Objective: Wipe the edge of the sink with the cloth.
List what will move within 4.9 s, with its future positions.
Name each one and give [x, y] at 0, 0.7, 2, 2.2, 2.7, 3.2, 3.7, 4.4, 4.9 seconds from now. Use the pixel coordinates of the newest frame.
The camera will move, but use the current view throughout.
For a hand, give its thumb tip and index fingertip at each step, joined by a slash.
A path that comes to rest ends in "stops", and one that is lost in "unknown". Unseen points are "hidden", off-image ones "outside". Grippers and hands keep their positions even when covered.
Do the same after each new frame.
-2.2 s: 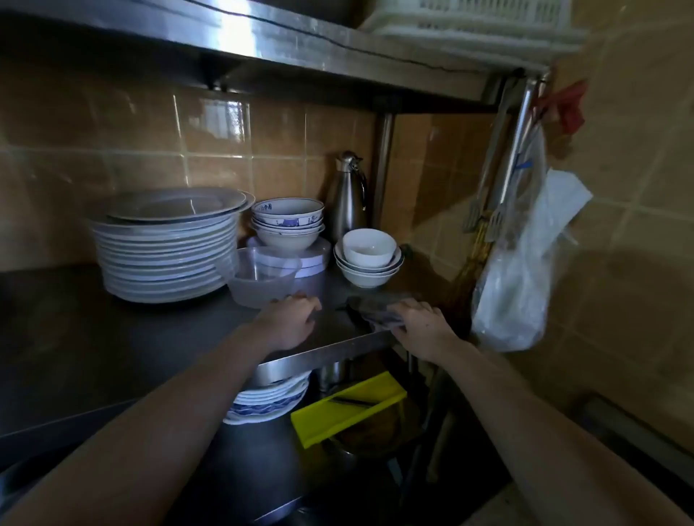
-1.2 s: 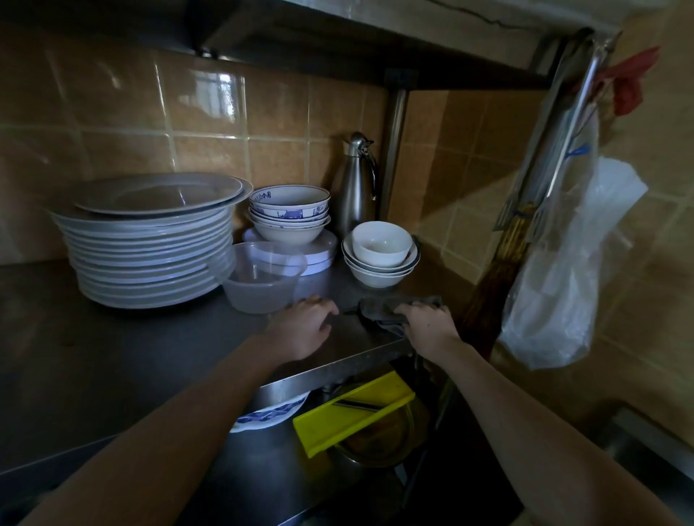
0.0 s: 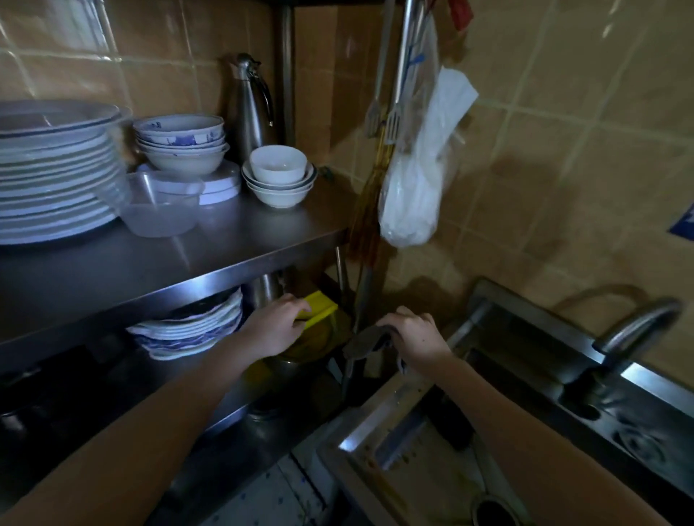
gray cleaning cloth: [374, 342] [375, 416] [368, 474] [366, 474] [364, 430] [406, 390] [406, 393] [430, 360] [447, 343]
left hand: [303, 320]/[310, 308] [306, 407]/[312, 395] [306, 442]/[312, 430] [307, 440]/[312, 429] [309, 425]/[315, 413] [342, 417]/[343, 401] [372, 400]/[371, 386] [385, 389]/[383, 376] [404, 376]/[402, 360]
right hand: [395, 331]/[376, 329] [397, 397]/[381, 388] [386, 492]/[371, 475] [389, 490]/[367, 469] [370, 453]/[368, 426] [412, 395]/[409, 383] [407, 411]/[402, 392] [432, 361]/[424, 351] [449, 344]/[442, 333]

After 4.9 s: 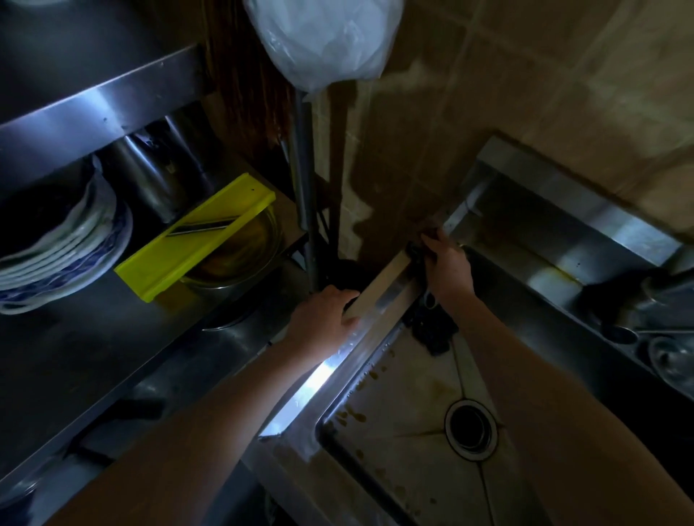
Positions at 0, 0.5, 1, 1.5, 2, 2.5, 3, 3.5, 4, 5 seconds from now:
gray cleaning cloth: [427, 245] [426, 244] [451, 222] [468, 216] [516, 246] [564, 281] [516, 246] [564, 287] [557, 295] [556, 272]
left hand: [359, 314]/[357, 286] [377, 296]/[380, 275] [391, 281]/[399, 261] [400, 270]/[413, 252] [412, 271]/[431, 253] [416, 267]/[429, 251] [413, 270]/[427, 256] stops
right hand: [429, 251]/[420, 232] [428, 255]/[416, 232] [449, 229]/[441, 216] [451, 238]/[459, 211] [504, 267]/[509, 241] [546, 302]/[561, 276] [504, 264]/[508, 237] [545, 306]/[567, 280] [539, 322]/[553, 293] [540, 293]/[558, 266]

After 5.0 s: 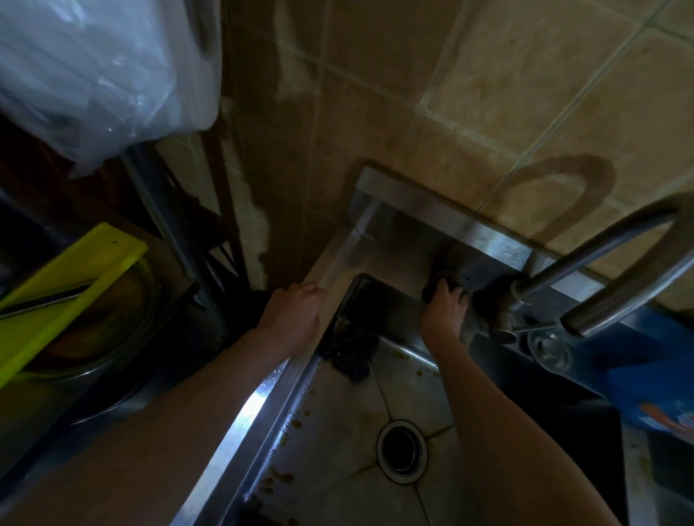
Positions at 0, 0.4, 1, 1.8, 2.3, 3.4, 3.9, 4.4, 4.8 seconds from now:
gray cleaning cloth: [446, 285] [375, 256] [334, 264] [288, 354] [229, 443] outside outside outside outside
left hand: [311, 309]/[324, 294] [287, 308]/[293, 287] [278, 313]/[284, 291] [214, 393]/[220, 370] [142, 500]/[155, 468] outside outside outside outside
right hand: [436, 307]/[447, 279] [374, 273]/[372, 246] [342, 280]/[322, 258] [305, 384]/[271, 354] [251, 484]/[214, 453] outside outside outside outside

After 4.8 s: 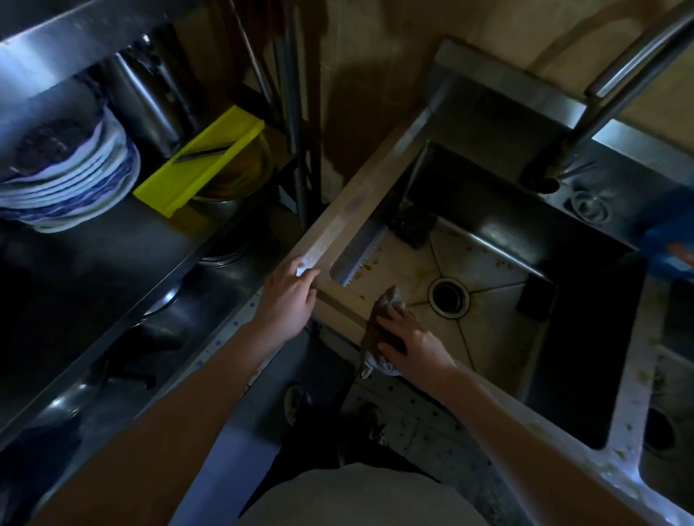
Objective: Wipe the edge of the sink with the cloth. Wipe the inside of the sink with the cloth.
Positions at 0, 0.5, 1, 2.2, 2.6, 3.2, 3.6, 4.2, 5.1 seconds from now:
gray cleaning cloth: [383, 331] [329, 297] [378, 324] [447, 363] [479, 385] [564, 446] [574, 446] [596, 452] [630, 470]
left hand: [313, 289]/[316, 268] [292, 280]/[301, 259] [329, 284]/[336, 265] [400, 350]/[398, 319] [418, 349]/[417, 326] [473, 379]/[471, 352] [501, 410]/[497, 375] [532, 428]/[525, 392] [538, 437]/[531, 401]
right hand: [380, 344]/[377, 313] [322, 303]/[321, 282] [373, 341]/[376, 318] [426, 378]/[430, 352] [461, 407]/[466, 382] [551, 471]/[555, 443] [555, 474]/[556, 446] [585, 489]/[584, 468] [621, 477]/[642, 461]

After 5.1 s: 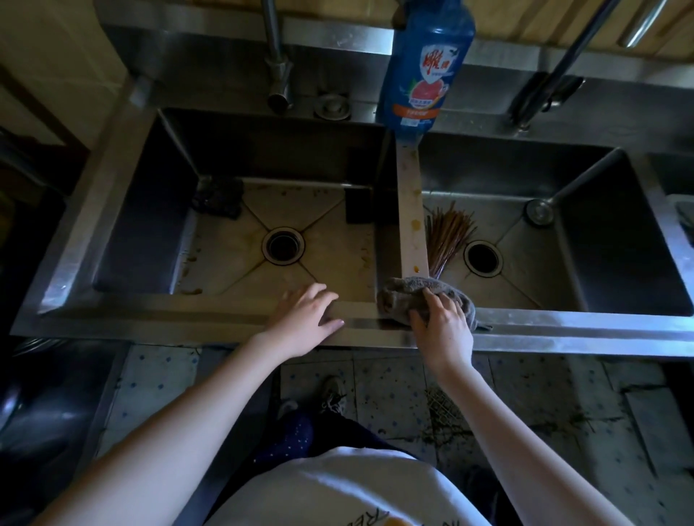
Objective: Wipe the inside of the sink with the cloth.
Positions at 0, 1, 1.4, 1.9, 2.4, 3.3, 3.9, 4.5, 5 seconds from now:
gray cleaning cloth: [421, 302] [408, 239] [409, 206] [406, 198] [403, 163] [405, 166] [403, 162] [404, 226] [345, 265]
left hand: [343, 319]/[337, 294] [364, 303]/[350, 284] [391, 296]/[374, 280] [406, 259]/[394, 237] [404, 253]/[391, 225] [394, 224]/[398, 210] [370, 238]/[370, 222] [345, 257]/[344, 242] [274, 279]/[272, 263]
right hand: [414, 311]/[428, 290] [406, 249]/[417, 226] [403, 213]/[414, 195] [404, 205]/[414, 186] [403, 167]/[412, 152] [410, 172]/[409, 158] [408, 169]/[406, 155] [413, 232]/[400, 225] [359, 253]/[348, 249]

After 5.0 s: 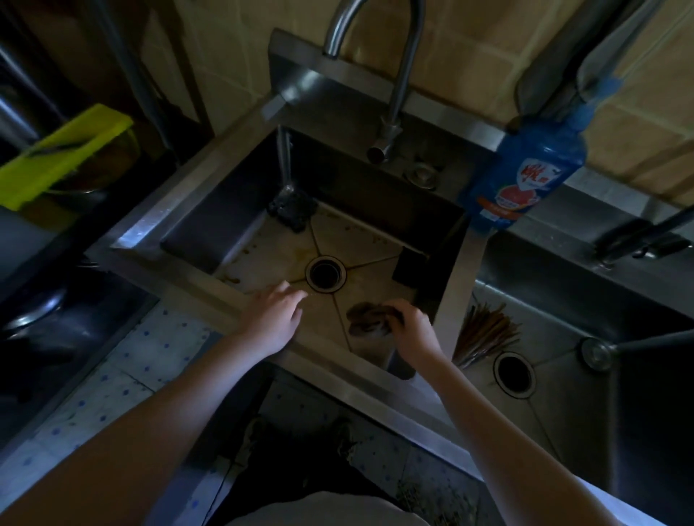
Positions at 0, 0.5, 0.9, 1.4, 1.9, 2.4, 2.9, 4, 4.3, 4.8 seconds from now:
gray cleaning cloth: [371, 320] [301, 284] [246, 269] [193, 266] [191, 270] [214, 247] [217, 212] [263, 166] [232, 218] [229, 211]
left hand: [302, 305]/[308, 289] [212, 283]/[220, 268] [161, 262]/[169, 246] [146, 238]/[152, 225] [150, 226]/[154, 219] [159, 213]/[165, 201] [165, 210]/[173, 201] [206, 165]/[219, 150] [216, 171]/[223, 166] [212, 173]/[225, 162]
right hand: [389, 316]/[381, 307] [320, 288]/[305, 278] [262, 268]/[255, 263] [211, 261]/[203, 263] [191, 277]/[208, 277] [211, 247]/[225, 241] [204, 221]/[215, 221] [259, 164]/[258, 158] [226, 223]/[229, 220] [223, 215]/[227, 214]

